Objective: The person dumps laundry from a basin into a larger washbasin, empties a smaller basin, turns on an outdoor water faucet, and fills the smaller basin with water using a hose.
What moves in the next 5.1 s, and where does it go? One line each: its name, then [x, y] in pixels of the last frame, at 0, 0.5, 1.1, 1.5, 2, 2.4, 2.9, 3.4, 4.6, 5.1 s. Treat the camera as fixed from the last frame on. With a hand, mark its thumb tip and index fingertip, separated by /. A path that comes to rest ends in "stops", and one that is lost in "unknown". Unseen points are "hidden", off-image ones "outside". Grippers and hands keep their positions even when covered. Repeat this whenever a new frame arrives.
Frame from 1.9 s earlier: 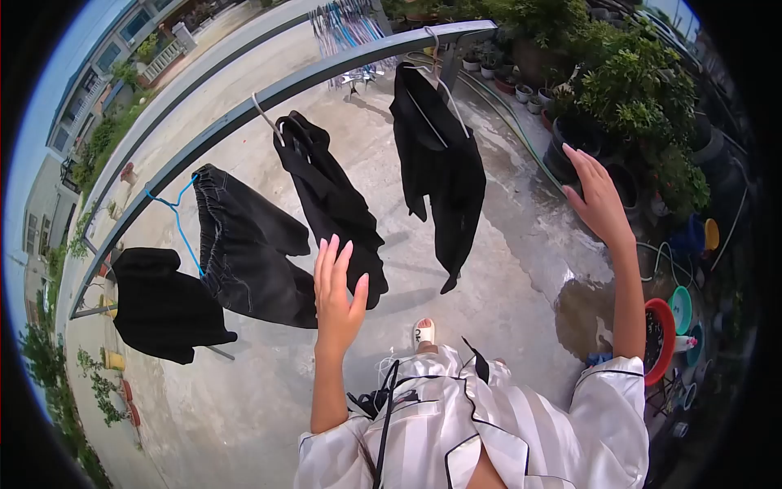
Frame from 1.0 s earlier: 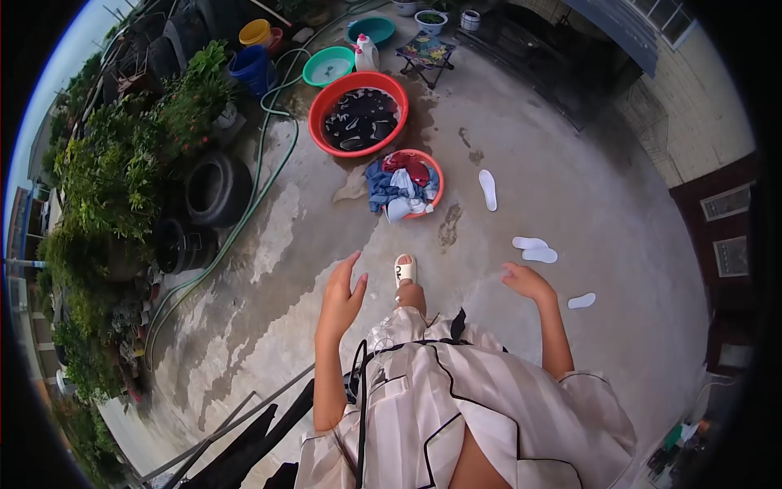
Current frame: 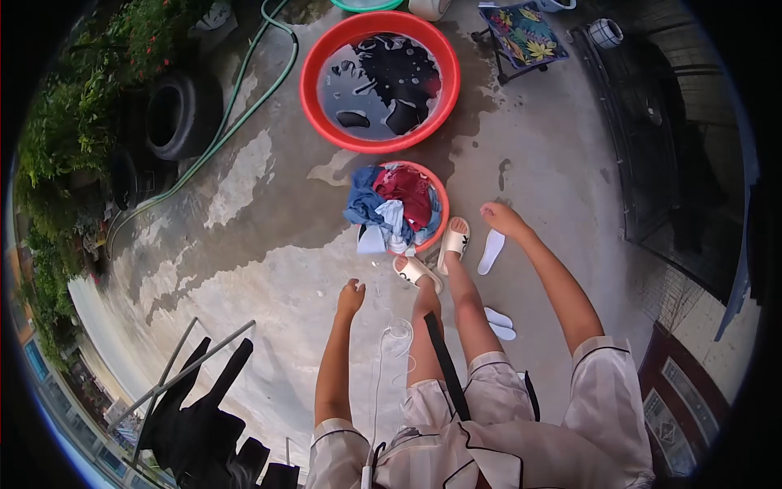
orange plastic basin: [407, 208] [407, 208] [405, 208] [406, 208] [410, 210] [405, 207] [411, 152] [413, 118] [401, 77] [413, 101]
bundle of blue, red and white laundry: [392, 207] [392, 207] [390, 208] [392, 208] [400, 207] [394, 205] [399, 144] [401, 114] [358, 86] [358, 86]
left hand: [364, 286]/[356, 280] [379, 246]/[387, 240] [384, 289]/[380, 290] [364, 242]/[371, 237] [370, 237]/[372, 236] [360, 232]/[364, 232] [343, 167]/[345, 168] [356, 131]/[359, 139] [354, 109]/[353, 107] [371, 146]/[378, 149]
right hand: [484, 215]/[484, 213] [437, 214]/[438, 209] [431, 195]/[437, 187] [424, 174]/[429, 171] [433, 181]/[435, 177] [431, 180]/[432, 177] [451, 112]/[454, 111] [442, 70]/[442, 72] [403, 19]/[404, 22] [415, 39]/[417, 42]

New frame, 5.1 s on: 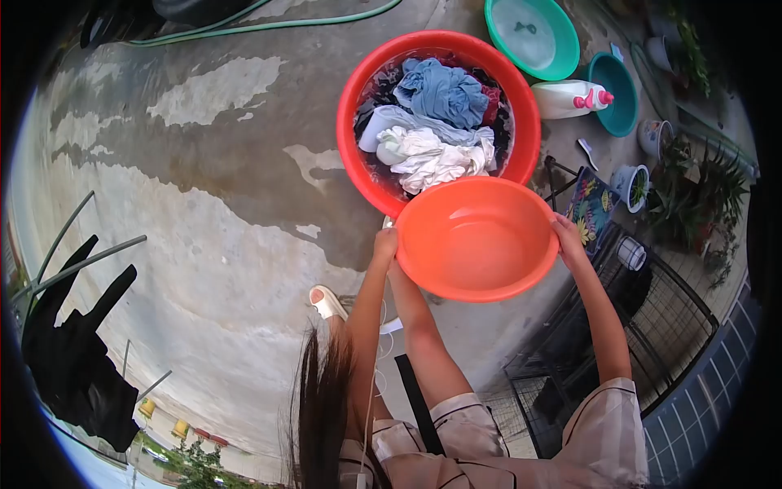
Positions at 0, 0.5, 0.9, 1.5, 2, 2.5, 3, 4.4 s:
orange plastic basin: [477, 238] [398, 220] [274, 238] [324, 244] [337, 245] stops
left hand: [394, 228]/[397, 231] [323, 258]/[330, 255] [292, 301]/[295, 297] [331, 309]/[338, 307] [453, 361]/[444, 354] [495, 392]/[486, 374] [549, 368]/[535, 363] [544, 235]/[535, 232]
right hand: [554, 218]/[549, 212] [487, 242]/[485, 228] [479, 343]/[476, 336] [533, 339]/[530, 337] [624, 266]/[619, 264] [625, 322]/[623, 322] [652, 238]/[647, 239] [582, 201]/[583, 194]

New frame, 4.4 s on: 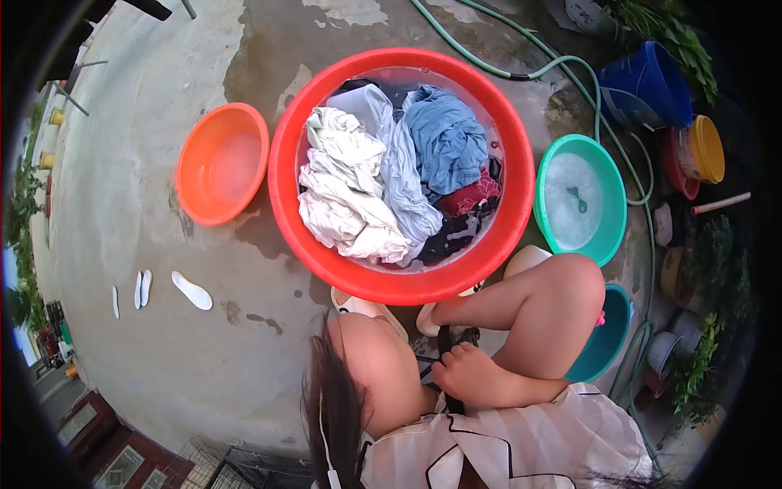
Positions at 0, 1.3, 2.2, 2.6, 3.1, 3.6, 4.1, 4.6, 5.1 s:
mint green plastic basin: [580, 200] [580, 200] [580, 200] [587, 200] [597, 183] [588, 161] [588, 200] [599, 189] [590, 194]
left hand: [360, 375]/[355, 361] [334, 450]/[332, 436] [256, 461]/[239, 443] [387, 433]/[378, 420] [396, 425]/[395, 414] [415, 417]/[418, 403] [448, 404]/[456, 393] [472, 402]/[481, 389] [464, 402]/[472, 391]

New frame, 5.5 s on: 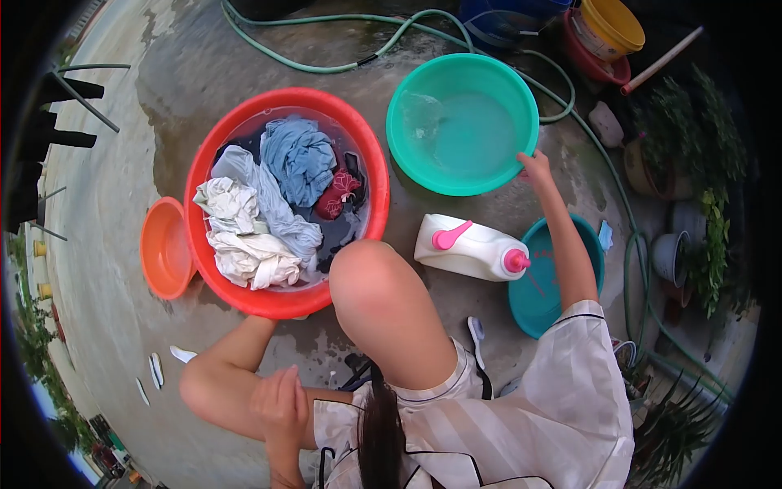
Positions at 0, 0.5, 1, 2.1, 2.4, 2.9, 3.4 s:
mint green plastic basin: [462, 123] [464, 127] [504, 95] [473, 148] stops
left hand: [295, 382]/[293, 371] [301, 377]/[298, 365] [297, 380]/[294, 369] [348, 428]/[348, 424] [330, 474]/[323, 481] [199, 404]/[205, 398] [173, 306]/[184, 305]
right hand: [518, 152]/[519, 152] [516, 137]/[524, 126] [517, 100]/[526, 77] [544, 199]/[552, 193] [560, 220]/[558, 209] [381, 151]/[375, 147] [314, 220]/[317, 217]

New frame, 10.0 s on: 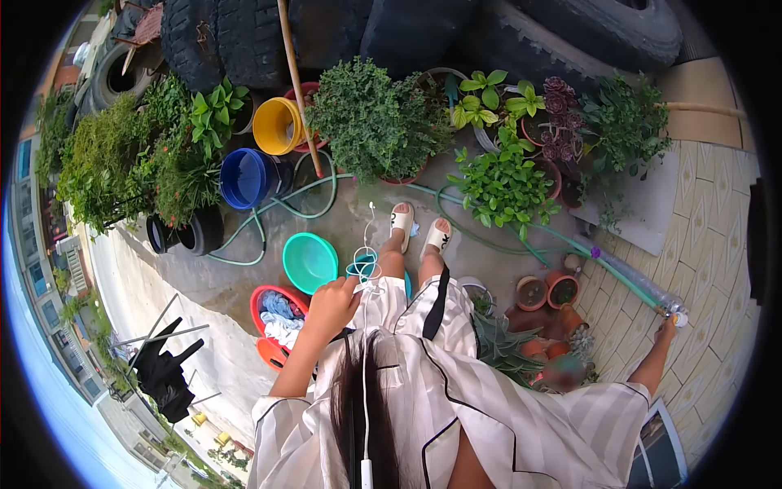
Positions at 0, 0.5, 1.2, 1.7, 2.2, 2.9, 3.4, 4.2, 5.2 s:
green garden hose: [257, 211] [257, 211] [257, 211] [257, 211] [257, 211] [290, 202] [268, 216] [267, 226] [272, 257]
left hand: [358, 296]/[354, 286] [365, 308]/[361, 298] [272, 280]/[269, 277] [246, 263]/[247, 262] [320, 299]/[327, 293] [337, 260]/[341, 260] [297, 277]/[298, 277] [290, 210]/[291, 206] [272, 256]/[281, 253]
right hand: [674, 312]/[667, 316] [673, 312]/[669, 315] [330, 221]/[325, 209] [287, 211]/[290, 209] [304, 191]/[308, 193] [338, 155]/[345, 152] [296, 178]/[300, 178] [279, 203]/[282, 202] [254, 255]/[250, 248]

